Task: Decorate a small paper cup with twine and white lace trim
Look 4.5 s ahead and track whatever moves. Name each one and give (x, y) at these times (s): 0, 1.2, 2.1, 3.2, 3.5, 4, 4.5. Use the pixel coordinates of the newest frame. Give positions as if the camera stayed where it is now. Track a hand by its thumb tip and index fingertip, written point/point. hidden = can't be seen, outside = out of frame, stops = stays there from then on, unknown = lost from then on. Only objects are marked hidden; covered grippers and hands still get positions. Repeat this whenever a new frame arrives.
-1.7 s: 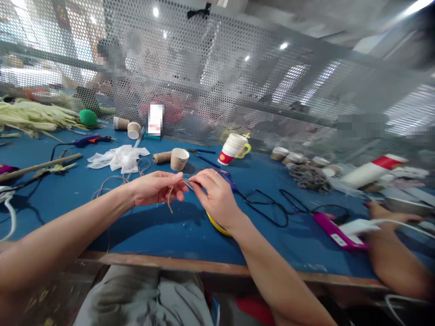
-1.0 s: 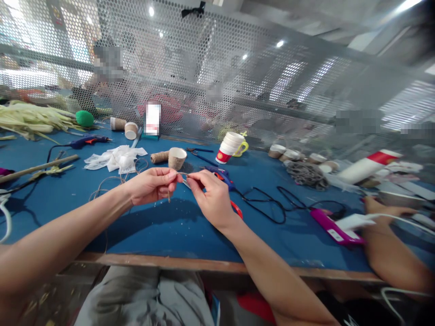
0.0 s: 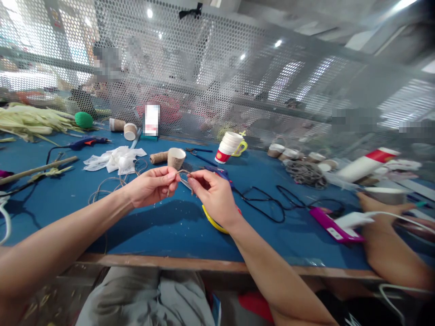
short twine piece: (183, 170) (165, 204) (216, 166) (227, 159) (209, 166) (208, 166) (213, 160)
left hand: (177, 174)/(177, 180) (190, 189)/(193, 189) (186, 180)/(177, 181) (175, 193)/(175, 185) (184, 198)/(176, 200) (171, 189)/(167, 195) (182, 216)/(174, 186)
right hand: (189, 180)/(187, 179) (172, 198)/(173, 206) (198, 170)/(194, 177) (204, 166)/(204, 165) (190, 174)/(188, 172) (190, 174)/(189, 173) (197, 171)/(199, 173)

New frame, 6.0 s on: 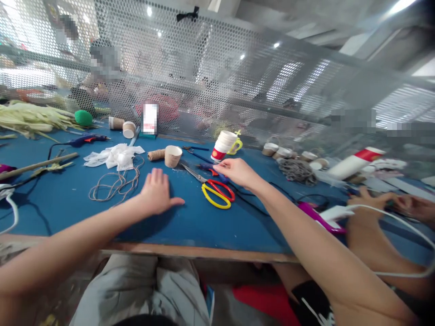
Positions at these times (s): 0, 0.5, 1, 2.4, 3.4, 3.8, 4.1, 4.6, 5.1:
short twine piece: (216, 165) (209, 161) (181, 154) (177, 166) (175, 164) (176, 171) stops
left hand: (208, 218)/(195, 190) (248, 290)/(235, 243) (175, 148)/(174, 158) (175, 166)/(175, 172) (174, 162)/(173, 169) (175, 167)/(175, 175) (177, 172)/(174, 178) (177, 170)/(176, 173) (176, 169)/(174, 174)
right hand: (213, 166)/(215, 172) (205, 160)/(208, 167) (186, 155)/(184, 163) (182, 168)/(179, 170) (185, 161)/(179, 169) (182, 170)/(179, 173) stops

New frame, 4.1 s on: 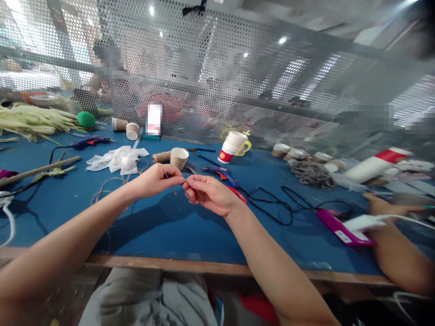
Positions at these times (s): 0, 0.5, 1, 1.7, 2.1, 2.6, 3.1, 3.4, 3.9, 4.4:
short twine piece: (184, 180) (184, 180) (182, 178) (177, 169) (183, 158) (186, 133) (184, 136) (182, 138) (185, 130) (205, 132)
long loose twine: (110, 184) (110, 184) (110, 184) (110, 184) (110, 184) (110, 184) (110, 184) (110, 184) (123, 189) (134, 149)
left hand: (185, 179)/(181, 186) (184, 178)/(183, 181) (183, 176)/(181, 181) (181, 170)/(176, 176) (178, 169)/(179, 172) (179, 143)/(179, 144) (177, 144)/(177, 145) (173, 141)/(171, 140) (140, 193)/(131, 183) (143, 136)/(149, 138)
right hand: (188, 181)/(186, 187) (190, 182)/(186, 186) (191, 179)/(186, 184) (195, 175)/(193, 182) (194, 171)/(191, 173) (189, 146)/(189, 148) (187, 145)/(188, 149) (187, 145)/(187, 149) (190, 143)/(191, 148) (205, 150)/(207, 156)

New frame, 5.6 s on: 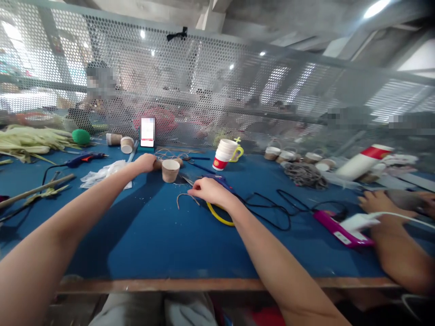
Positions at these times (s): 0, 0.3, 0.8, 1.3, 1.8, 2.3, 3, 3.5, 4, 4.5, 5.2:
twine spool: (158, 164) (167, 156) (158, 158) stops
white lace trim: (107, 173) (107, 173) (121, 177) (123, 188) (127, 185) (129, 185) (154, 188) (176, 226) (159, 231) (163, 224) (150, 209)
left hand: (153, 167)/(156, 163) (154, 162)/(156, 154) (123, 180)/(124, 176) unknown
right hand: (188, 192)/(193, 196) (190, 190)/(194, 194) (184, 197)/(182, 190) (176, 192)/(176, 193) (138, 211)/(136, 201) (143, 166)/(144, 170) (178, 167)/(172, 173) (289, 298)/(286, 291) (185, 185)/(187, 194) (183, 183)/(182, 174) (184, 188)/(181, 171)

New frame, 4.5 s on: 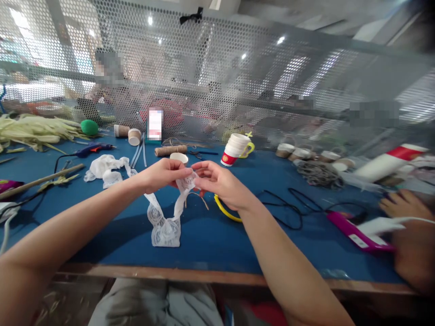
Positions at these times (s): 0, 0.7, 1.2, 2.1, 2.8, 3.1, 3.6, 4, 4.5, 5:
white lace trim: (174, 217) (161, 202) (170, 192) (170, 189) (161, 206) (176, 198) (190, 200) (189, 201) (174, 202) (166, 168)
left hand: (194, 170)/(184, 177) (187, 164)/(182, 175) (193, 177)/(194, 174) (191, 164)/(184, 169) (193, 181)/(189, 185) (196, 189)/(195, 194) (201, 184)/(198, 186) (209, 185)/(198, 181) (195, 166)/(191, 171) (162, 175)/(163, 170)
right hand: (196, 176)/(194, 167) (196, 181)/(193, 165) (208, 161)/(210, 168) (201, 171)/(194, 162) (201, 169)/(201, 179) (221, 157)/(214, 164) (248, 142)/(232, 148) (226, 153)/(214, 159) (190, 187)/(190, 168) (194, 175)/(193, 176)

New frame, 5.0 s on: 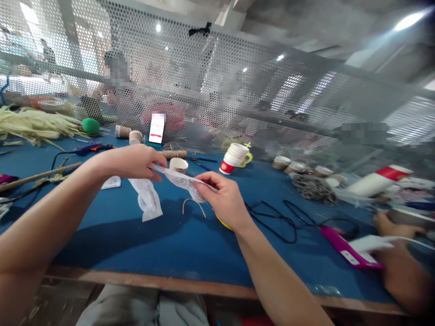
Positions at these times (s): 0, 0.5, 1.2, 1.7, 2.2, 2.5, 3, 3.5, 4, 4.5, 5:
white lace trim: (169, 174) (162, 164) (165, 196) (155, 189) (168, 189) (167, 191) (170, 184) (176, 197) (167, 188) (173, 185) (175, 191)
small brown paper cup: (178, 167) (178, 167) (178, 167) (177, 168) (176, 193) (178, 195) (182, 195) (185, 211) (180, 189) (187, 187) (189, 199)
left hand: (163, 181)/(165, 175) (114, 136)/(126, 128) (188, 185)/(184, 186) (176, 179)/(172, 180) (185, 181)/(176, 180) (186, 183)/(177, 179) (179, 179)/(171, 170) (178, 197)/(180, 191) (185, 184)/(171, 185) (184, 180)/(185, 170) (184, 185)/(180, 185)
right hand: (196, 183)/(194, 183) (198, 181)/(194, 184) (182, 188)/(185, 192) (182, 173)/(177, 172) (189, 190)/(182, 182) (186, 184)/(184, 186) (195, 182)/(195, 185) (205, 189)/(201, 194) (194, 175)/(190, 169) (197, 177)/(196, 182) (200, 179)/(203, 185)

